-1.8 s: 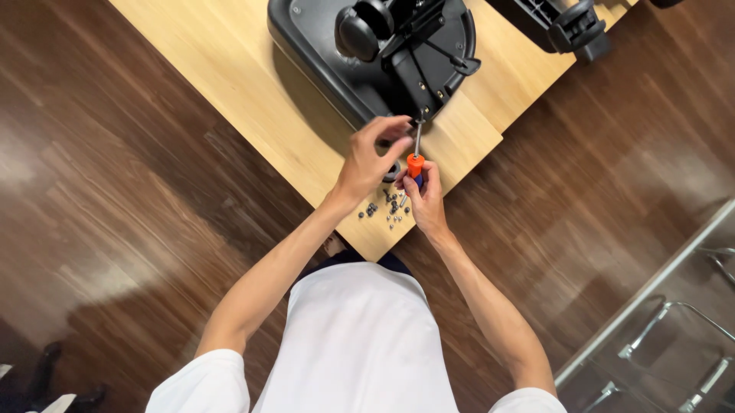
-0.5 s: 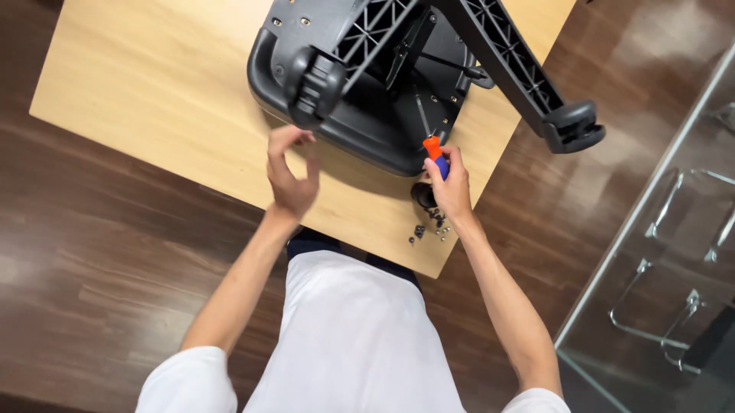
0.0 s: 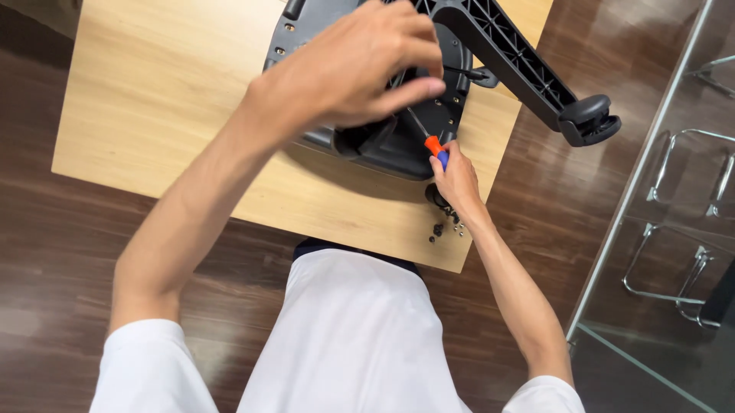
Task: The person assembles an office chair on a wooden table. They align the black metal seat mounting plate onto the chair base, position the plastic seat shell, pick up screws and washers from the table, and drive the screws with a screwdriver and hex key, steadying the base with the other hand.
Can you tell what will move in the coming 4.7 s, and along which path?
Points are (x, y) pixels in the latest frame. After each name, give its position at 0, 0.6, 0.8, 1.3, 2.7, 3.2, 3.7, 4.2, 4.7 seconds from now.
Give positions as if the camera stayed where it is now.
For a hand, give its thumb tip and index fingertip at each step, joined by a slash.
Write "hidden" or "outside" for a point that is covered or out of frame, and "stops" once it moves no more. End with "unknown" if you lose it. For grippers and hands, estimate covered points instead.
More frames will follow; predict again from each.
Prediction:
orange and blue screwdriver: (433, 145) (433, 140) (433, 140) (431, 142) (430, 112) (424, 99) (422, 96) (423, 95) (428, 90)
black five-star chair base with casters: (450, 9) outside stops
left hand: (438, 87)/(431, 66) (434, 60)/(453, 57) (363, 21)/(370, 12) (369, 100)/(355, 52) (354, 88)/(355, 57) stops
right hand: (432, 157)/(444, 151) (434, 153)/(446, 146) (433, 151)/(445, 147) (432, 154)/(444, 149) (434, 118)/(445, 111) (438, 99)/(437, 88) (426, 90)/(435, 90) (428, 87)/(443, 96) (424, 101)/(439, 87)

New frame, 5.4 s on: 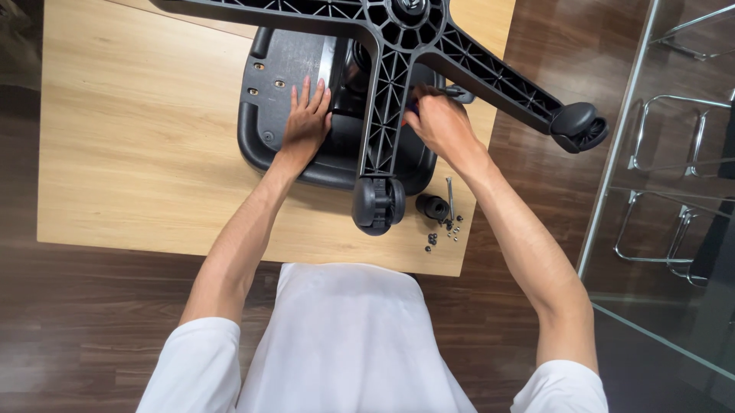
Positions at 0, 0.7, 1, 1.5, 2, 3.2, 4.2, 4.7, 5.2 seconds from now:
left hand: (331, 115)/(327, 89) (329, 113)/(330, 91) (288, 98)/(324, 93) (293, 101)/(324, 91) (300, 103)/(324, 91) (358, 98)/(353, 49) (355, 103)/(349, 53) (353, 103)/(346, 58) (349, 105)/(344, 63)
right hand: (408, 113)/(416, 103) (409, 123)/(418, 106) (411, 110)/(416, 105) (412, 119)/(417, 117) (410, 122)/(420, 114) (409, 116)/(417, 103) (403, 123)/(409, 115) (405, 119)/(415, 102) (407, 119)/(427, 115)

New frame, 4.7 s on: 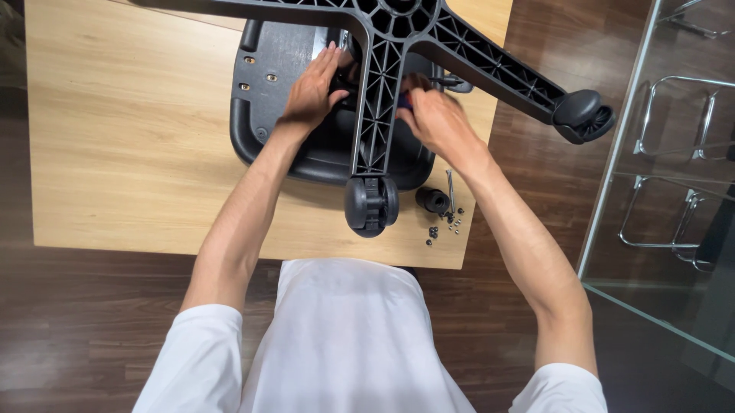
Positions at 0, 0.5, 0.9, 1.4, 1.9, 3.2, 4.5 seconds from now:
orange and blue screwdriver: (405, 101) (401, 110) (401, 112) (402, 113) (431, 120) (449, 239) (294, 179)
small black screw: hidden hidden hidden hidden hidden (413, 235) (276, 121)
left hand: (348, 94)/(338, 46) (344, 96)/(336, 52) (344, 94)/(337, 53) (342, 94)/(335, 55) (325, 118)/(322, 94) (418, 235)/(416, 232) (267, 112)/(279, 111)
right hand: (401, 110)/(412, 91) (404, 109)/(425, 105) (402, 109)/(420, 107) (399, 120)/(409, 101) (443, 125)/(453, 105) (450, 258)/(451, 241) (288, 196)/(300, 184)

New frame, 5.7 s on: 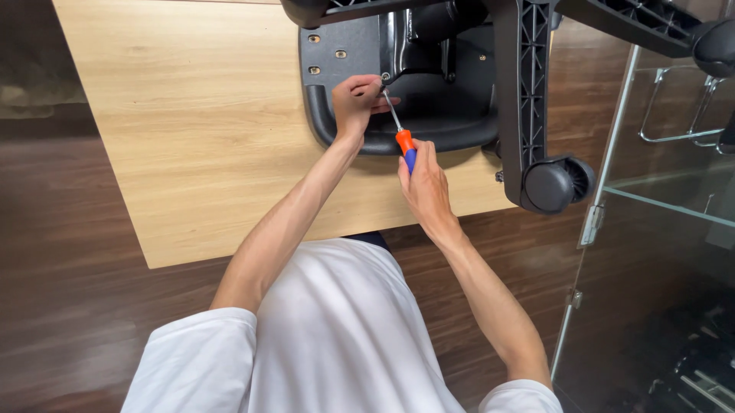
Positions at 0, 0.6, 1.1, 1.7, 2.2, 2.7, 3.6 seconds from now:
orange and blue screwdriver: (404, 140) (422, 125) (418, 116) (411, 125) (410, 106) (407, 86) (405, 66)
small black screw: (384, 88) (394, 82) (392, 82) (401, 86) (402, 86) (396, 84) hidden
left hand: (378, 79)/(381, 79) (388, 76)/(399, 81) (386, 82)/(400, 81) (395, 84)/(408, 86) (395, 86)/(409, 85) (389, 82)/(404, 80) (396, 79)/(398, 72)
right hand: (401, 159)/(412, 142) (424, 137)/(430, 121) (417, 131)/(432, 122) (402, 146)/(419, 131) (402, 117)/(424, 104) (408, 83)/(425, 77) (401, 50)/(418, 29)

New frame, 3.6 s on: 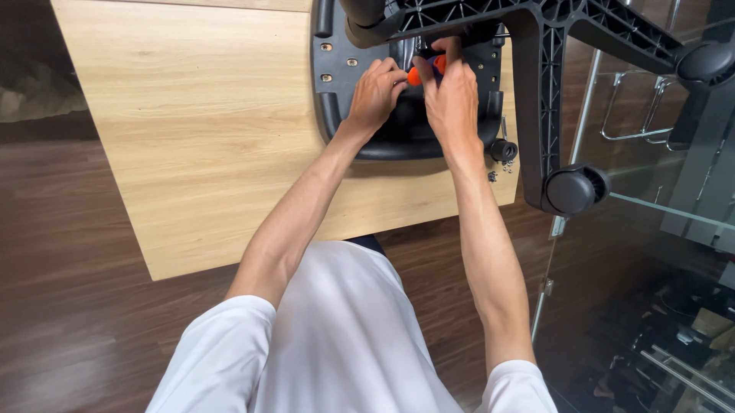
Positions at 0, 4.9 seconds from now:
black five-star chair base with casters: (557, 9) outside
left hand: (406, 85)/(408, 79) outside
right hand: (420, 60)/(437, 41) (413, 64)/(438, 22)

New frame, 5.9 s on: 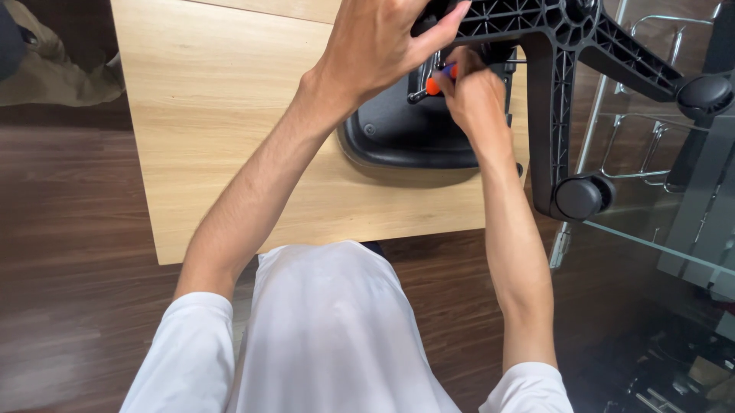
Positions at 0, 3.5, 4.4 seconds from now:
right hand: (434, 73)/(453, 62) (445, 89)/(467, 71) (424, 73)/(452, 72)

